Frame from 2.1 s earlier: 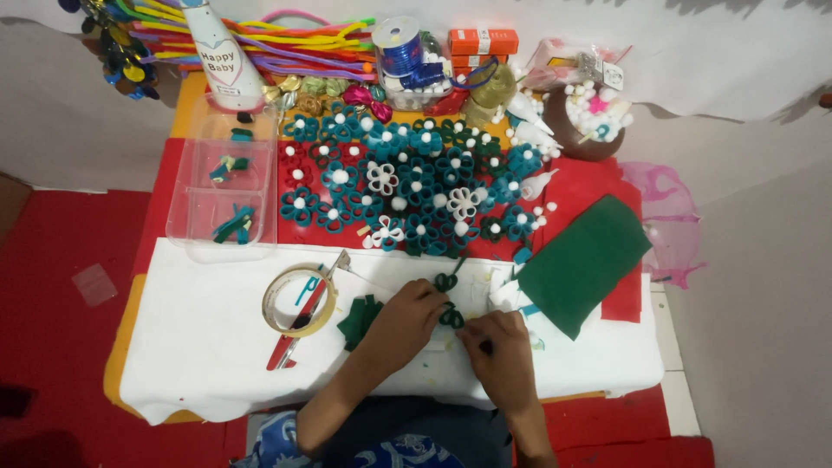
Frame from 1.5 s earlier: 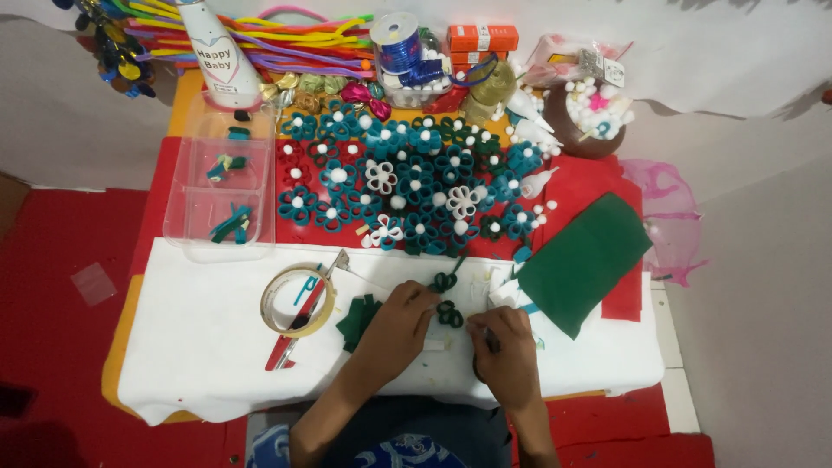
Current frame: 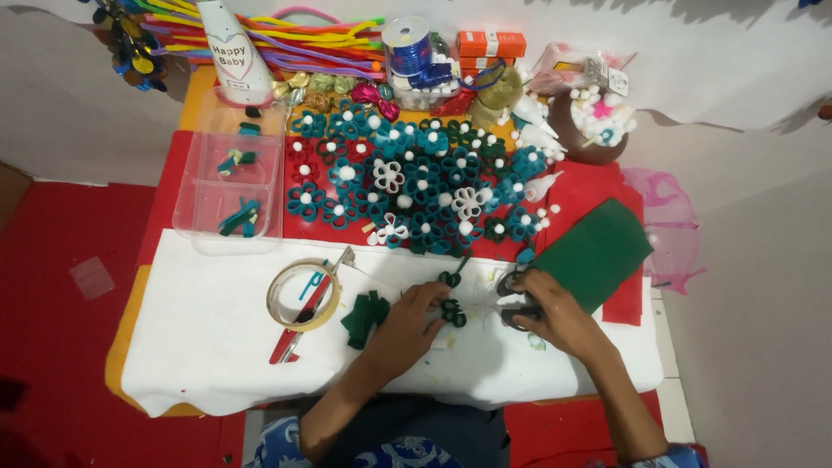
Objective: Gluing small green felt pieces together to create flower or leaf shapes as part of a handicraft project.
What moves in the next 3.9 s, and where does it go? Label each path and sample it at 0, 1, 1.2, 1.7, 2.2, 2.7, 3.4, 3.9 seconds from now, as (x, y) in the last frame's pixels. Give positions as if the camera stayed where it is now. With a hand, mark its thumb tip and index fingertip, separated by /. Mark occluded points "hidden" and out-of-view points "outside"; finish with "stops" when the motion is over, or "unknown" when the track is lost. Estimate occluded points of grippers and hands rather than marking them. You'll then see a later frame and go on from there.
black-handled scissors: (507, 300) (499, 295) (500, 295) (500, 296) (502, 297) (521, 307) (496, 337) (494, 329)
left hand: (441, 317)/(448, 287) (440, 315)/(449, 284) (441, 315)/(448, 284) (441, 314)/(452, 285) (444, 313)/(449, 297) (452, 311)/(448, 305) stops
right hand: (513, 323)/(511, 291) (507, 311)/(502, 288) (505, 309)/(501, 289) (507, 314)/(503, 290) (510, 318)/(504, 286) (532, 328)/(540, 307) (493, 361)/(511, 343) (496, 354)/(522, 340)

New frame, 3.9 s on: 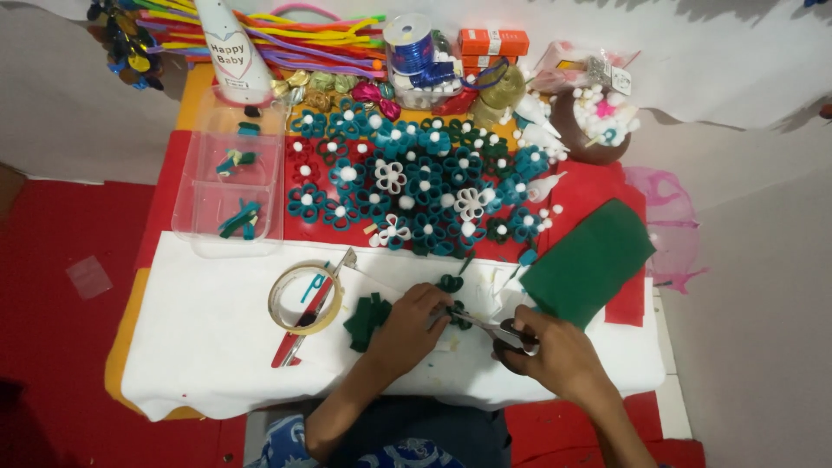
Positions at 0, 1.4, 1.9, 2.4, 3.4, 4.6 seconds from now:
black-handled scissors: (498, 331) (541, 293) (533, 297) stops
green felt loop: (446, 282) (446, 282) (446, 282) (446, 282) (446, 282) (420, 265)
green felt loop: (455, 283) (455, 283) (455, 283) (455, 283) (455, 283) (434, 267)
left hand: (448, 317)/(453, 305) (442, 322)/(453, 299) (443, 326)/(458, 300) (418, 312)/(446, 296) (438, 324)/(451, 295) (425, 273)/(430, 276)
right hand: (499, 356)/(525, 343) (554, 323)/(562, 300) (477, 335)/(478, 321) (456, 338)/(460, 325) (455, 318)/(456, 313) (472, 302)/(468, 295)

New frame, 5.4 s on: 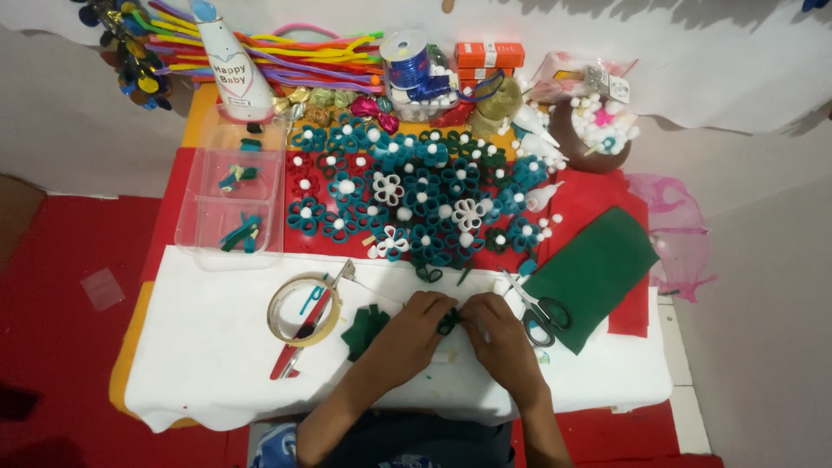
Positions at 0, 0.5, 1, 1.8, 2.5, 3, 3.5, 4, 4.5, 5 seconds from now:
small white glue bottle: (541, 198) (541, 198) (544, 194) (552, 306) (567, 363) (563, 363) (562, 359) (564, 361) (557, 358) (558, 357)
green felt loop: hidden hidden hidden (485, 311) (491, 362) stops
left hand: (439, 332)/(456, 304) (441, 338)/(456, 302) (461, 322)/(461, 314) (480, 318)/(481, 313) (472, 354)/(483, 363) (472, 355)/(479, 362) (470, 353)/(477, 358) (470, 354)/(479, 359) (472, 357)/(482, 359) (477, 359)/(483, 362)
right hand: (465, 322)/(460, 315) (506, 296)/(509, 283) (534, 203)/(547, 202) (551, 321)/(556, 304) (592, 361)/(585, 345) (594, 362)/(579, 345) (595, 356)/(579, 344) (602, 359)/(581, 348) (590, 360)/(575, 346) (593, 355)/(575, 343)

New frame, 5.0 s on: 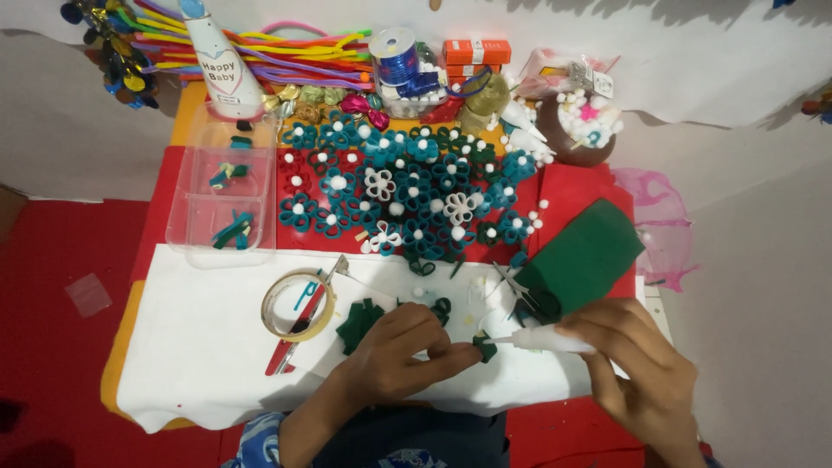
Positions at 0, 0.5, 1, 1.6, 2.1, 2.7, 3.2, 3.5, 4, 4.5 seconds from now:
small white glue bottle: (546, 339) (562, 226) (536, 194) stops
green felt loop: (485, 347) (477, 342) (467, 339) (479, 343) (475, 325) (472, 311) (462, 311) (456, 312) stops
left hand: (468, 346)/(474, 347) (470, 339)/(470, 342) (457, 340)/(461, 344) (470, 340)/(471, 349) (477, 349)/(478, 335) (443, 322)/(448, 290) (435, 310)/(446, 293) (431, 314)/(433, 314) (435, 314)/(448, 293) (428, 311)/(452, 294)
right hand: (581, 338)/(563, 328) (557, 236)/(570, 229) (526, 200)/(538, 205) (481, 353)/(494, 332) (486, 346)/(487, 339) (486, 313)/(480, 315) (477, 314)/(476, 315) (471, 315)/(467, 320) (470, 312)/(468, 316) (463, 319)/(460, 307)

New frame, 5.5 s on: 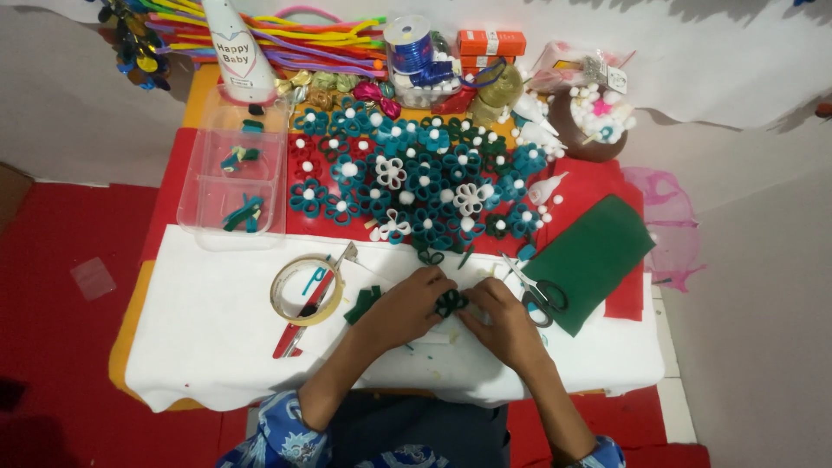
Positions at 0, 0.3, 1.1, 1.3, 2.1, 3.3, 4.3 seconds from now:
small white glue bottle: (543, 189) (543, 189) (543, 189) (543, 189) (543, 189) (516, 313) (444, 306)
green felt loop: (437, 257) (437, 257) (433, 261) (428, 261) hidden (491, 309) (441, 328)
teal felt flower: (523, 221) (523, 221) (523, 221) (523, 221) (523, 221) (523, 221) (512, 242)
left hand: (440, 313)/(455, 283) (429, 308)/(444, 269) (416, 262)/(419, 263) (410, 264)/(414, 263) (436, 330)/(438, 321) (482, 320)/(483, 299) (433, 324)/(440, 321)
right hand: (464, 315)/(461, 295) (476, 320)/(480, 286) (453, 264)/(442, 261) (441, 262)/(436, 259) (546, 213)/(562, 203) (501, 316)/(499, 308) (492, 250)/(506, 234)

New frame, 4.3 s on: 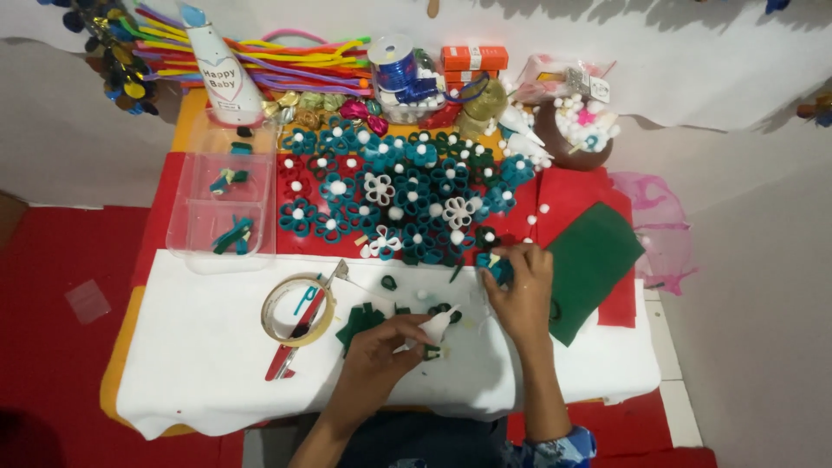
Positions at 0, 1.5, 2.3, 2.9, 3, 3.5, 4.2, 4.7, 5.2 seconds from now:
small white glue bottle: (433, 329) (494, 274) (506, 268) (512, 276) (511, 275) (499, 262) (430, 282) (394, 311) (374, 321)
green felt loop: (432, 351) (485, 294) (506, 282) (512, 291) (511, 292) (497, 277) (422, 301) (385, 325) (365, 336)
left hand: (424, 346)/(430, 344) (480, 290)/(486, 282) (499, 283)/(498, 274) (500, 290)/(505, 283) (500, 290)/(504, 284) (489, 279)/(491, 272) (416, 298)/(421, 295) (377, 322)/(382, 321) (356, 337)/(362, 328)
right hand: (482, 267)/(495, 251) (506, 280)/(508, 270) (514, 281)/(511, 275) (522, 283)/(514, 282) (519, 285)/(513, 282) (535, 292)/(534, 297) (557, 260)/(557, 259) (482, 279)/(507, 250) (530, 284)/(532, 255)

